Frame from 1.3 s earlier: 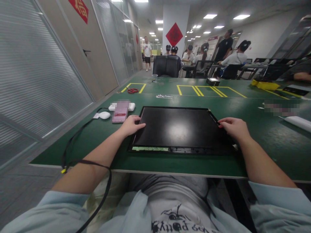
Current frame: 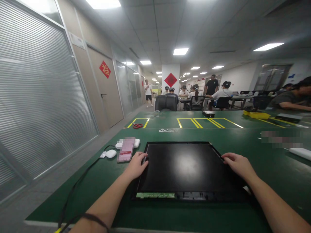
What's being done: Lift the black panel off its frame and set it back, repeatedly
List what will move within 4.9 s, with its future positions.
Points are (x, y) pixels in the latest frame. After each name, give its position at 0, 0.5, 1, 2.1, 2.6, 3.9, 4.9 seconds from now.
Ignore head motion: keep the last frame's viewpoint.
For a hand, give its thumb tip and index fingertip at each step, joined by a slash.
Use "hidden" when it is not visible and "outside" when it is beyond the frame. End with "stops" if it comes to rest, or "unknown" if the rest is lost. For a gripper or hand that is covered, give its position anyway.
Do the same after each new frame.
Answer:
flat black panel: (183, 166) (182, 167) (181, 167) (181, 161) (180, 159) (186, 150) (238, 141)
left hand: (147, 161)/(148, 156) (146, 161)/(146, 154) (147, 161)/(145, 154) (145, 156)/(141, 143) (147, 153)/(144, 148) (149, 154)/(148, 142) (155, 168)/(155, 162)
right hand: (226, 159)/(222, 160) (225, 158)/(220, 159) (222, 158)/(218, 159) (222, 161)/(217, 157) (222, 160)/(217, 156) (230, 152)/(222, 146) (256, 152)/(266, 152)

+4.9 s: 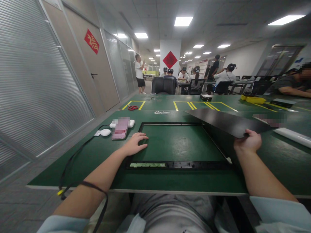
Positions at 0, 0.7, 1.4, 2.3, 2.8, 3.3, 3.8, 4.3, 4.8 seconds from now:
flat black panel: (229, 122) (234, 126) (231, 126) (229, 125) (214, 123) (199, 126) (182, 130) (167, 131) (172, 135)
left hand: (148, 145)/(149, 140) (147, 144)/(148, 140) (147, 144)/(149, 142) (148, 144)/(149, 141) (147, 143)/(148, 140) (143, 136)/(142, 130) (140, 132)/(142, 128) (131, 127)/(134, 121) (135, 134)/(134, 128)
right hand: (244, 131)/(253, 131) (237, 134)/(243, 133) (233, 134)/(238, 133) (231, 134)/(235, 132) (223, 130)/(225, 128) unknown

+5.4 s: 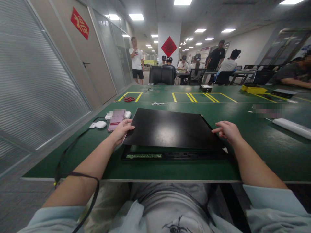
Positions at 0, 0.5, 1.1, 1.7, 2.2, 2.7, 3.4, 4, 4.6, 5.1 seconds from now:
left hand: (135, 128)/(134, 122) (138, 130)/(137, 124) (138, 131)/(137, 125) (138, 132)/(137, 125) (139, 132)/(137, 125) (140, 132)/(137, 126) (139, 130)/(137, 126) (140, 130)/(139, 124) (140, 130)/(137, 124) (141, 134)/(139, 129)
right hand: (215, 124)/(216, 125) (214, 125)/(215, 127) (213, 127)/(213, 127) (213, 127)/(212, 127) stops

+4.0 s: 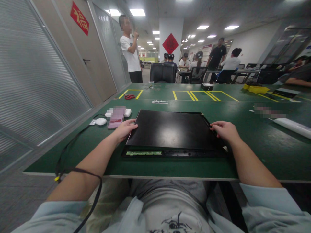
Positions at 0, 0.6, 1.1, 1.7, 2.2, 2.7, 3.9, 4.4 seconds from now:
left hand: (140, 127)/(139, 121) (140, 127)/(137, 122) (141, 131)/(139, 127) (141, 132)/(138, 127) (140, 132)/(139, 123) (139, 131)/(138, 124) (136, 150)/(151, 134) (135, 149)/(151, 133)

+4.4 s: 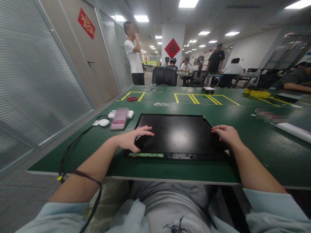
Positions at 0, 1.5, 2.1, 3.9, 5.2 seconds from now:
flat black panel: (175, 133) (174, 132) (173, 130) (176, 129) (188, 121)
left hand: (137, 150)/(153, 135) (135, 129)/(139, 128) (137, 122)/(137, 119) (144, 128)/(146, 119) (140, 120)/(143, 118)
right hand: (215, 131)/(212, 131) (213, 134)/(212, 132) (213, 134)/(213, 132) (216, 134)/(214, 132) (234, 121)/(228, 120)

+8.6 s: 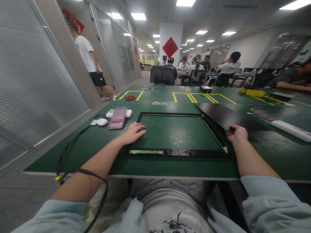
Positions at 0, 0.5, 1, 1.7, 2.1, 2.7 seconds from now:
flat black panel: hidden (228, 117) (214, 114) (193, 118) (181, 120) (176, 113)
left hand: (145, 131)/(145, 129) (145, 132)/(145, 129) (145, 132)/(145, 128) (138, 121)/(136, 115) (139, 121)/(141, 115) (136, 119)/(133, 108)

